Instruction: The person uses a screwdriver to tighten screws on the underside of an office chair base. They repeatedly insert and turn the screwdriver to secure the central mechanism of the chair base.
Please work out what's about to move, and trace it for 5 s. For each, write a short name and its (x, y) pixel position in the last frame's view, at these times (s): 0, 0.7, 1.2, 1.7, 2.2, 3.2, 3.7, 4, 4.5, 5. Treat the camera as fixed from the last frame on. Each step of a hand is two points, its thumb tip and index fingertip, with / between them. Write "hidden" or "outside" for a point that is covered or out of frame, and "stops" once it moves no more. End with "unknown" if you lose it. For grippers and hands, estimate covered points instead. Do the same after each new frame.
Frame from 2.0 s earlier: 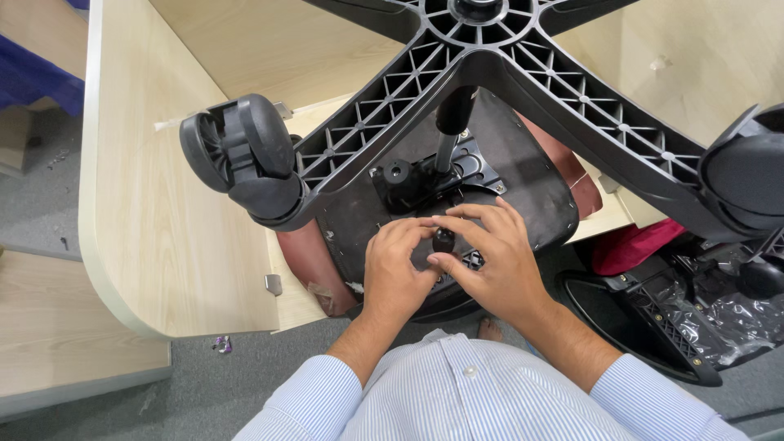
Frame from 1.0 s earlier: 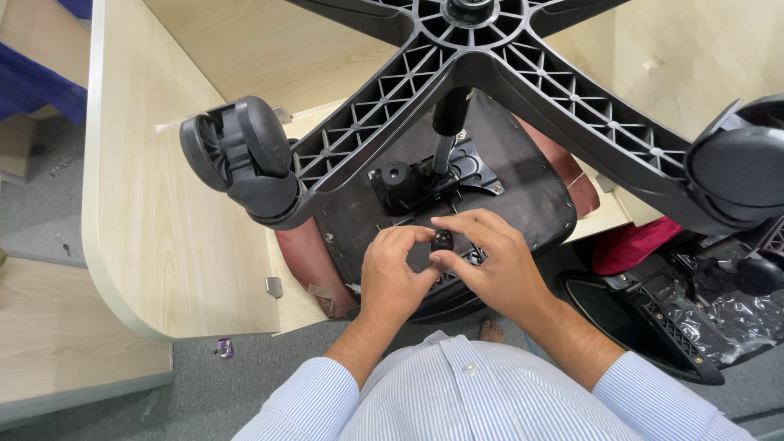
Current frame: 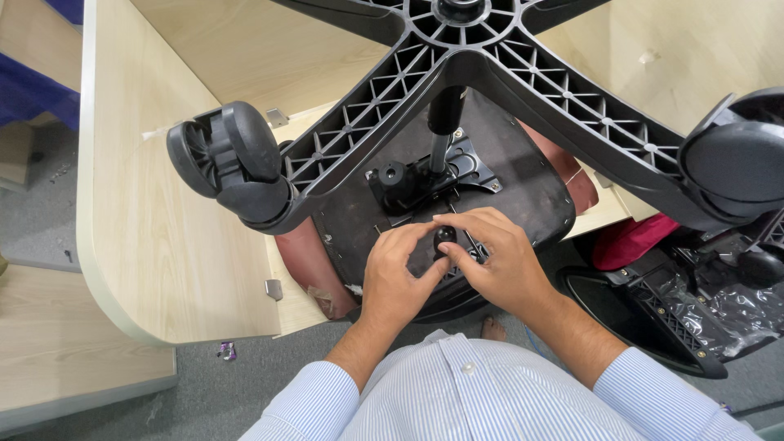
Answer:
dark-handled screwdriver: (445, 238) (445, 238) (444, 239) (447, 235) (444, 241) (441, 238) (438, 241) (444, 241) (449, 232) (459, 223)
left hand: (448, 261)/(432, 230) (449, 256)/(431, 240) (443, 255)/(430, 236) (449, 258)/(432, 233) (442, 259)/(431, 239) (445, 257)/(428, 240) (445, 257)/(427, 239) (451, 255)/(431, 238) (444, 244)/(437, 221) (460, 239)/(447, 215)
right hand: (442, 249)/(438, 218) (437, 251)/(438, 218) (437, 253)/(435, 222) (441, 247)/(444, 214) (437, 258)/(439, 222) (436, 256)/(439, 223) (443, 253)/(432, 226) (442, 255)/(435, 228) (459, 237)/(440, 215) (453, 231)/(448, 199)

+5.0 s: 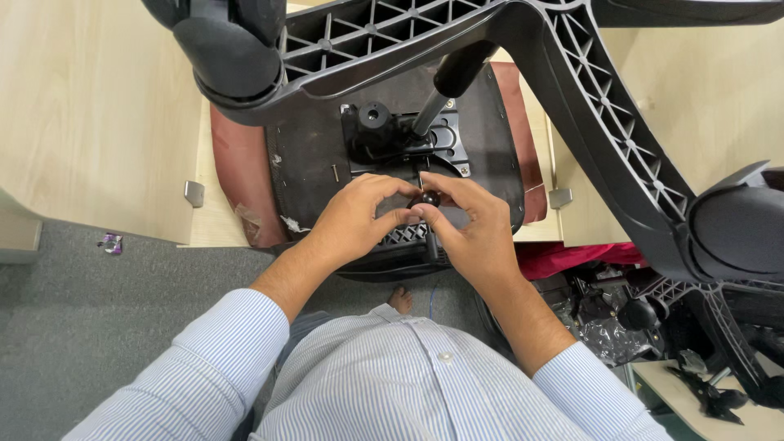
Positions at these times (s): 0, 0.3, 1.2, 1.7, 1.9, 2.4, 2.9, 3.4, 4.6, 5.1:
dark-handled screwdriver: (425, 202) (422, 208) (415, 209) (415, 211) (409, 216) (407, 210) (391, 213) (388, 210) (398, 206) (397, 214)
left hand: (419, 219)/(414, 191) (426, 230)/(425, 190) (412, 229)/(411, 199) (417, 241)/(401, 207) (412, 241)/(410, 203) (405, 237)/(396, 206) (392, 233)/(383, 203) (390, 237)/(384, 206) (398, 236)/(388, 209) (402, 237)/(396, 207)
right hand: (417, 207)/(426, 173) (428, 218)/(415, 187) (425, 213)/(416, 185) (410, 220)/(414, 187) (414, 221)/(404, 192) (403, 219)/(404, 185) (393, 224)/(384, 190) (390, 213)/(381, 185) (395, 215)/(396, 179) (394, 217)/(389, 190)

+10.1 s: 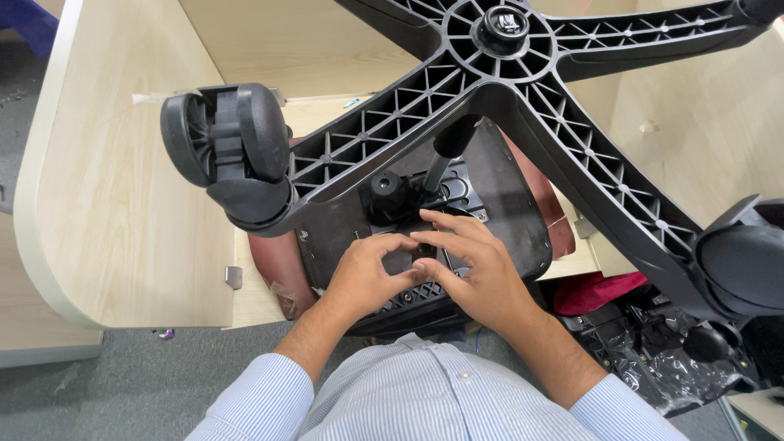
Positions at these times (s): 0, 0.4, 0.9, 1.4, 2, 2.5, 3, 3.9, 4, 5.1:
left hand: (430, 275)/(415, 249) (436, 282)/(421, 252) (436, 281)/(424, 256) (435, 281)/(422, 254) (437, 280)/(426, 249) (439, 282)/(423, 254) (438, 282)/(431, 250) stops

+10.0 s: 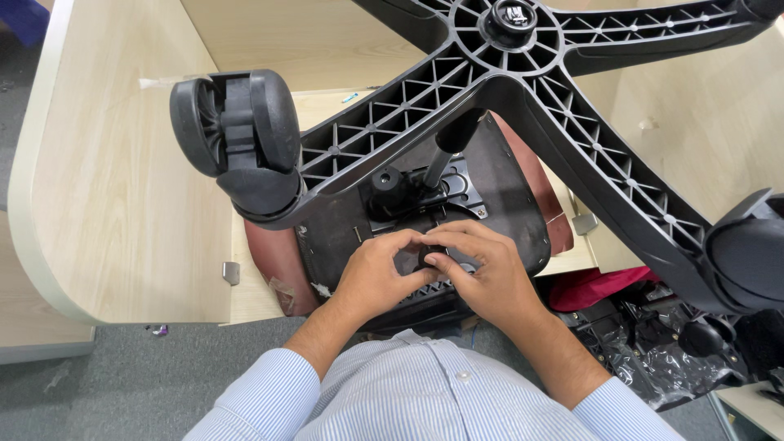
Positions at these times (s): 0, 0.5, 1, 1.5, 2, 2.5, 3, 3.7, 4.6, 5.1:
dark-handled screwdriver: (431, 254) (429, 255) (433, 255) (431, 254) (431, 256) (426, 254) (422, 265) (424, 264) (420, 267) (426, 259)
left hand: (444, 277)/(428, 248) (440, 272)/(427, 245) (443, 278)/(431, 245) (440, 274)/(422, 251) (439, 280)/(431, 243) (433, 269)/(423, 246) (430, 279)/(421, 259) (436, 283)/(426, 269) (431, 308)/(420, 259) (433, 282)/(432, 255)
right hand: (431, 260)/(424, 236) (430, 264)/(420, 239) (434, 259)/(424, 239) (426, 265)/(424, 238) (437, 257)/(422, 236) (424, 263)/(419, 238) (431, 268)/(413, 249) (430, 262)/(416, 243) (434, 265)/(414, 245) (436, 260)/(422, 241)

